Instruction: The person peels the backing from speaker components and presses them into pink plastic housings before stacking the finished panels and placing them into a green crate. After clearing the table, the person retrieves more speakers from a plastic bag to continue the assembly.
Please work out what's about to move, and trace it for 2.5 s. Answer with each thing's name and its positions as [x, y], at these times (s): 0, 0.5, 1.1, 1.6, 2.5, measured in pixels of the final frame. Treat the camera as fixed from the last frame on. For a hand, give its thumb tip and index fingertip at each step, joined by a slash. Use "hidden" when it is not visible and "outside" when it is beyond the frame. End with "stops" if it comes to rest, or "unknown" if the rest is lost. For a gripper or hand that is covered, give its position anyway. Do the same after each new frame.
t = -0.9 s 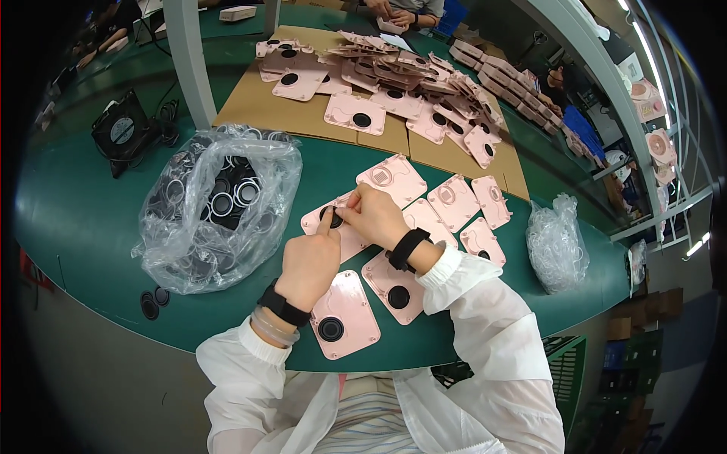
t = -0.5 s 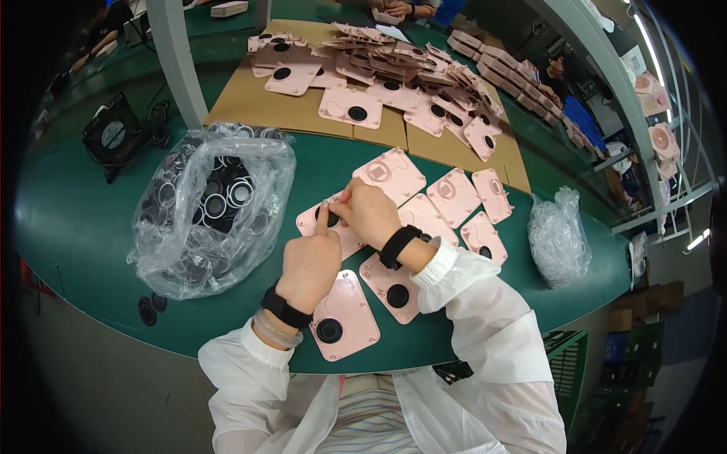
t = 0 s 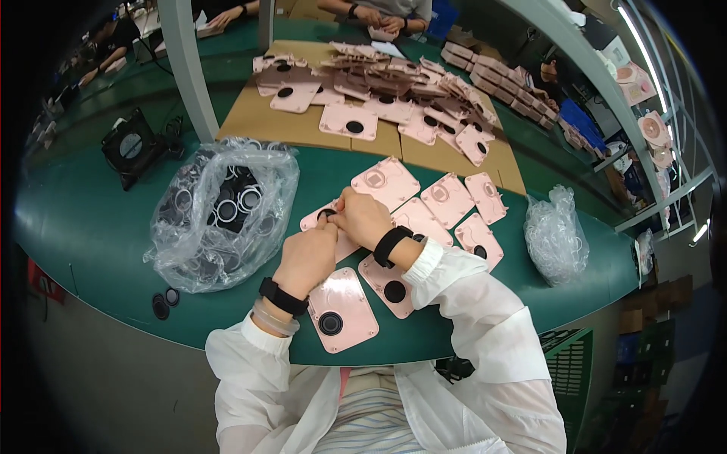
black round speaker disc: hidden [381, 279] [450, 281] [458, 287] [448, 301]
left hand: [330, 244]/[326, 231] [377, 243]/[378, 226] [418, 283]/[427, 284] [443, 297]/[449, 299] [447, 312]/[447, 307]
right hand: [335, 216]/[344, 208] [385, 281]/[387, 273] [461, 289]/[463, 283] [478, 301]/[480, 297] [464, 308]/[463, 299]

